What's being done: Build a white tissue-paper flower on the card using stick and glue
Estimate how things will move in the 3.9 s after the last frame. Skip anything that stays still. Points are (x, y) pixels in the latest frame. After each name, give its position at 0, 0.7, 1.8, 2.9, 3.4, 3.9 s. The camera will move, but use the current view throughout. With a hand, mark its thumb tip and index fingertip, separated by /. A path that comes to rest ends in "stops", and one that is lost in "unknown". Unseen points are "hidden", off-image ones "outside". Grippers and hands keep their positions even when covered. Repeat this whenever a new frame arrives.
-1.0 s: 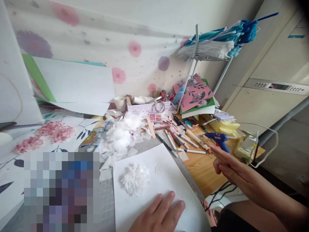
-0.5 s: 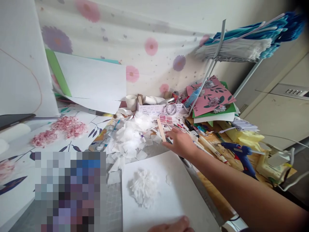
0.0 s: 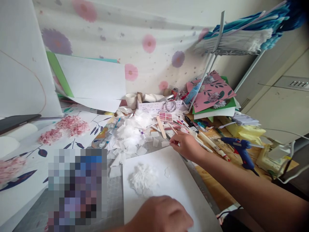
wooden craft stick: hidden hidden (179, 150) (181, 136) (178, 149) (177, 151)
small white tissue-paper square: (166, 144) (171, 150) (164, 151) hidden hidden hidden
left hand: outside/(191, 231) (163, 153)/(164, 156) (165, 157)/(165, 149) (164, 160)/(164, 168) (163, 162)/(165, 170) (166, 163)/(166, 169)
right hand: (173, 143)/(172, 145) (173, 153)/(172, 148) (172, 154)/(174, 150) (182, 137)/(174, 140) (173, 147)/(176, 151) (172, 150)/(175, 155)

